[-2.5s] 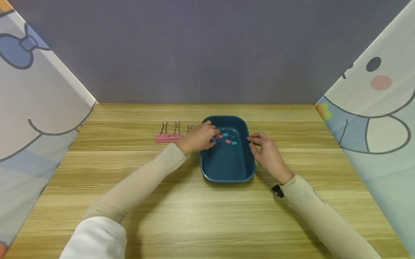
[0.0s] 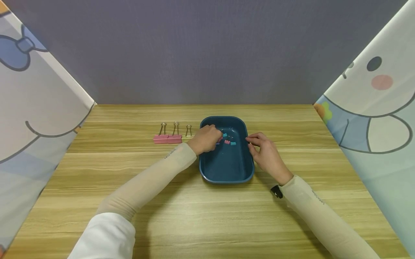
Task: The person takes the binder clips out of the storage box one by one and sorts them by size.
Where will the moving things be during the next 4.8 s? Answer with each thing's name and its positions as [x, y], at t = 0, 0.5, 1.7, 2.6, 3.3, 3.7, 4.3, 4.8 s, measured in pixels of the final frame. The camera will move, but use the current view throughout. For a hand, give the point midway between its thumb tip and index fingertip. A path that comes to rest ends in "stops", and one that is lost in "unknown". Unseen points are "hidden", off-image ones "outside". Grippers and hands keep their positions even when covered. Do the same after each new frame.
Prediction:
small dark blue binder clip: [217, 142] [217, 142] [196, 139] [190, 152] stops
left hand: [214, 144] [218, 142] [193, 140] [186, 154] [188, 154] [189, 153] [187, 145] [195, 140]

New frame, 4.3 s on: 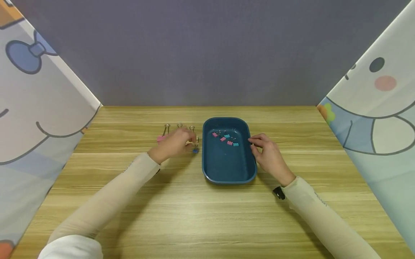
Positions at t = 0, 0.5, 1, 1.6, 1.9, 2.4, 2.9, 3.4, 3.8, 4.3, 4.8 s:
left hand: [190, 146] [197, 140] [206, 139] [219, 140] [223, 140] [225, 139] [224, 142] [224, 141] [224, 143] [224, 142] [222, 138]

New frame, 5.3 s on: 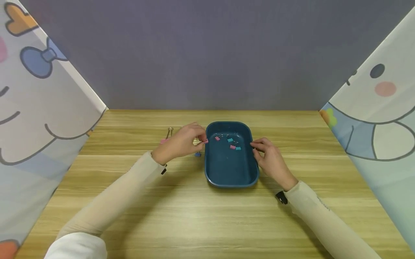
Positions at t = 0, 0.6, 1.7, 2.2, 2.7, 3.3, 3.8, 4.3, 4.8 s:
small pink binder clip: [205, 142] [189, 152] [191, 154] [191, 153] hidden hidden hidden hidden hidden
left hand: [202, 144] [186, 156] [187, 158] [190, 157] [193, 148] [209, 146] [224, 149] [231, 148] [231, 150]

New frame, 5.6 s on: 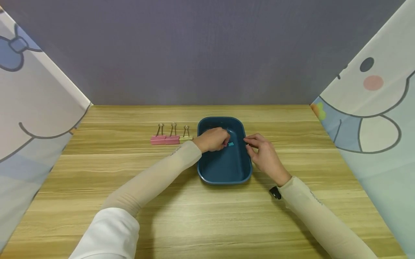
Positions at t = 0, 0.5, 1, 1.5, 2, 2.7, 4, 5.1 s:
small pink binder clip: [225, 144] [225, 146] [223, 144] [212, 138] [195, 140] [176, 148] [175, 153] hidden
left hand: [224, 147] [224, 148] [221, 146] [211, 140] [193, 140] [175, 149] [174, 154] [192, 145]

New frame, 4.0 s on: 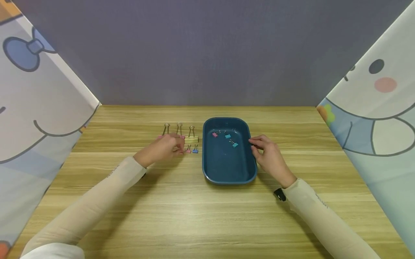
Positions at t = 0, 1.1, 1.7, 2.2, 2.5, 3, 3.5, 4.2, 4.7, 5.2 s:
small turquoise binder clip: [235, 145] [235, 145] [235, 145] [235, 145] [235, 145] [235, 145] [235, 145] [235, 146] [233, 152] [232, 153]
left hand: [180, 154] [198, 145] [216, 144] [226, 143] [233, 142] [238, 145] [235, 145] [234, 151] [232, 155] [233, 157]

